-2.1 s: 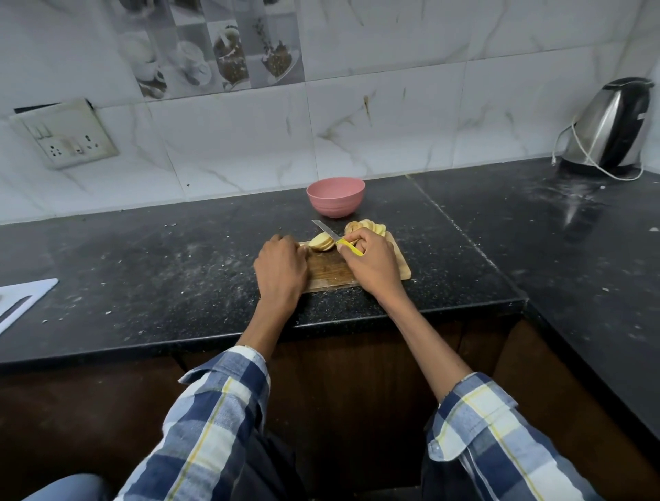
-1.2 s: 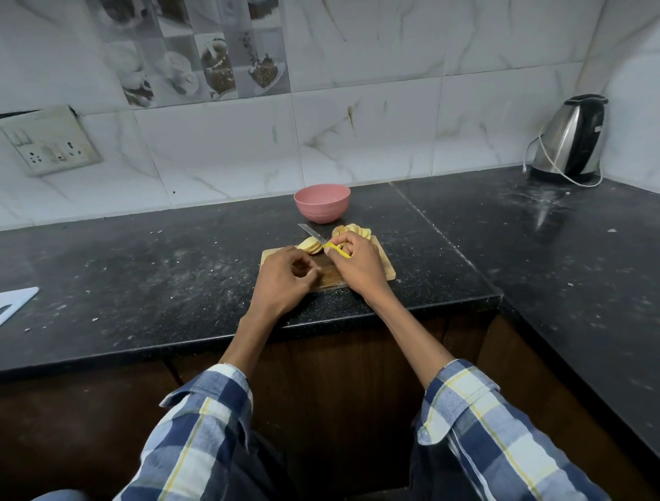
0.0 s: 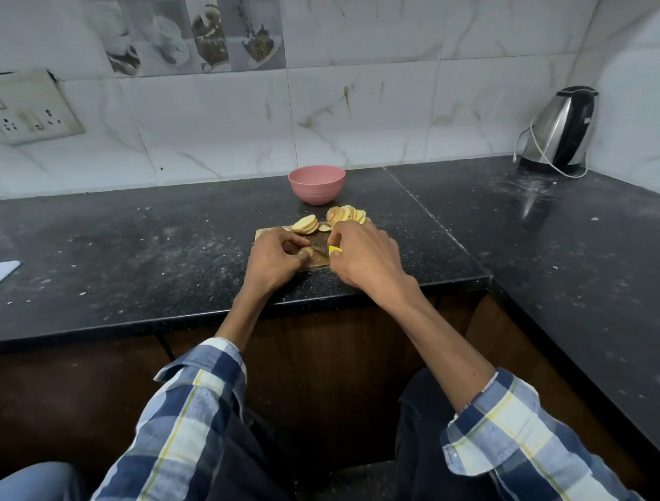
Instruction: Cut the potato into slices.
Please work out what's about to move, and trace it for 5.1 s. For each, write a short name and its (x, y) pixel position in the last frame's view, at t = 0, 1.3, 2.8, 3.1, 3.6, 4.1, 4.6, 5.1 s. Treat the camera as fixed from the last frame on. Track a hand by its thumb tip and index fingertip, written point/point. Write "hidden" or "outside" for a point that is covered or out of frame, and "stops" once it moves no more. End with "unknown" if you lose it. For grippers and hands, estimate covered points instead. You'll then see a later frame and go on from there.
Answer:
yellow-handled knife: (330, 249) (322, 246) (314, 253) (321, 258) (353, 249) (338, 253) (330, 253) (324, 251)
right hand: (335, 250)/(333, 236) (322, 243)/(326, 233) (317, 256)/(322, 242) (326, 262)/(328, 246) (358, 251)/(352, 234) (341, 254)/(337, 237) (336, 256)/(342, 245) (326, 251)/(327, 237)

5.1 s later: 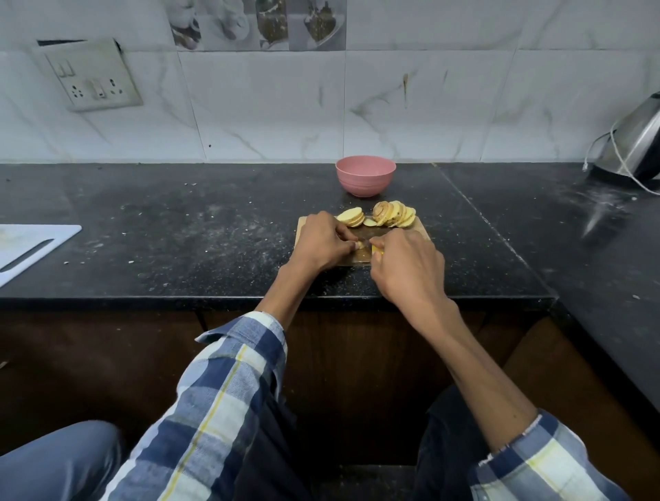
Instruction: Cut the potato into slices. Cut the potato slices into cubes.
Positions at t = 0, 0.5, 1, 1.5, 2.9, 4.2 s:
yellow-handled knife: (373, 248) (382, 251) (370, 255) (428, 217) (380, 206) (374, 241)
small potato slice: (359, 245) (358, 245) (361, 244) (374, 244) hidden hidden
pale potato slice: hidden hidden hidden hidden (321, 221) (355, 246)
left hand: (353, 245)/(353, 243) (351, 246)/(352, 241) (345, 244)/(351, 246) (364, 243)/(367, 238) (323, 221)/(319, 214) (356, 250)/(353, 243)
right hand: (376, 249)/(377, 233) (386, 251)/(385, 239) (376, 258)/(379, 243) (430, 221)/(429, 210) (384, 210)/(382, 209) (378, 239)/(376, 229)

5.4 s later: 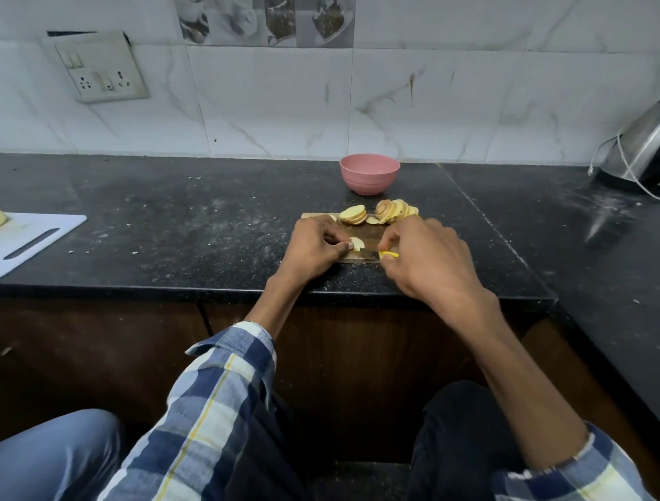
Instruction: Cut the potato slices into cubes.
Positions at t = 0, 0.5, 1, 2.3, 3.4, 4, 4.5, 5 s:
yellow-handled knife: (382, 253) (406, 230) (392, 248) (387, 254) (419, 213) (427, 216) stops
pale potato slice: (357, 244) (362, 246) (365, 243) (365, 242) (365, 242) (401, 241) (410, 241) (406, 240)
left hand: (348, 246)/(347, 245) (360, 247)/(368, 241) (359, 243)/(357, 238) (356, 244)/(357, 241) (361, 244)/(353, 232) (396, 241)/(396, 236) (404, 236)/(415, 230) (392, 242)/(399, 233)
right hand: (388, 257)/(382, 240) (413, 234)/(412, 219) (397, 247)/(397, 235) (393, 255)/(392, 242) (421, 217)/(422, 209) (434, 224)/(424, 228) stops

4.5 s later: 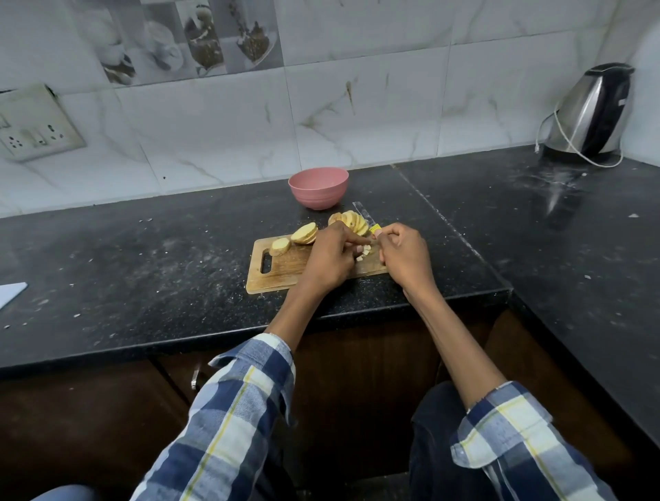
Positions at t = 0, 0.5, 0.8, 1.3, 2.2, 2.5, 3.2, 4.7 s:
yellow-handled knife: (373, 227) (374, 227) (374, 228) (373, 225) (324, 219) (324, 219) (322, 225) (314, 261)
round potato slice: (279, 244) (279, 244) (279, 244) (279, 244) (282, 249) (291, 266) (288, 264) (294, 263)
left hand: (357, 248)/(367, 241) (345, 257)/(351, 246) (363, 252)/(365, 244) (357, 253)/(353, 250) (284, 253)/(287, 244) (282, 271)/(305, 252) (254, 259)/(270, 242) (295, 270)/(285, 255)
right hand: (378, 230)/(372, 238) (379, 231)/(374, 238) (377, 231)/(374, 239) (375, 228)/(374, 235) (327, 224)/(330, 226) (328, 223)/(330, 226) (326, 229)/(328, 231) (318, 259)/(316, 249)

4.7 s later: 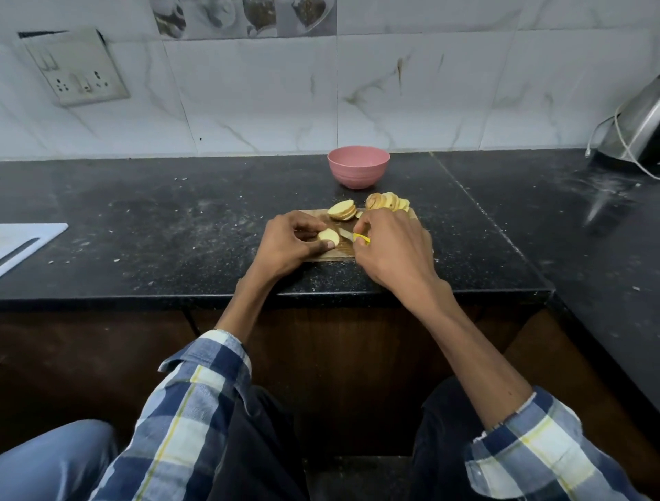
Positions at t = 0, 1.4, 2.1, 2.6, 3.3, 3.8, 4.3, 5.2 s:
yellow-handled knife: (356, 237) (345, 233) (356, 243) (337, 228) (344, 231) (332, 234) (341, 236) (332, 238)
right hand: (361, 235)/(358, 225) (347, 232)/(347, 222) (362, 243)/(356, 235) (338, 231)/(340, 224) (349, 231)/(347, 223) (331, 236)/(337, 220) (346, 237)/(344, 226) (333, 241)/(335, 228)

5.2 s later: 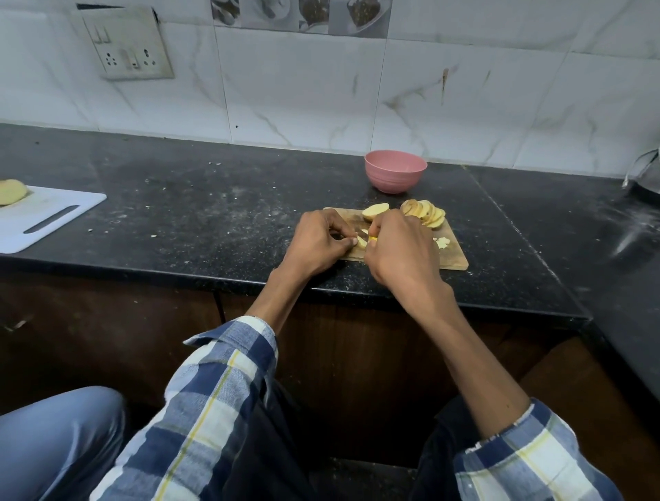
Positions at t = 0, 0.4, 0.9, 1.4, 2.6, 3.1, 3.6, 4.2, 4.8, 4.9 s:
yellow-handled knife: (371, 240) (373, 248) (373, 264) (370, 251) (411, 247) (402, 245) (397, 257) (398, 259) (391, 254) (392, 257)
round potato slice: (361, 241) (364, 239) (367, 239) (366, 236) (377, 238) stops
left hand: (353, 243)/(354, 240) (353, 242)/(352, 242) (353, 243)/(352, 242) (352, 243)/(353, 240) (378, 245)/(376, 229) (380, 245)/(374, 236) stops
right hand: (372, 243)/(375, 229) (376, 249)/(377, 232) (372, 268)/(374, 252) (369, 254)/(373, 240) (417, 251)/(417, 238) (406, 245)/(407, 234) (392, 266)/(401, 242) (398, 266)/(405, 251) (389, 263)/(397, 239) (389, 265)/(396, 241)

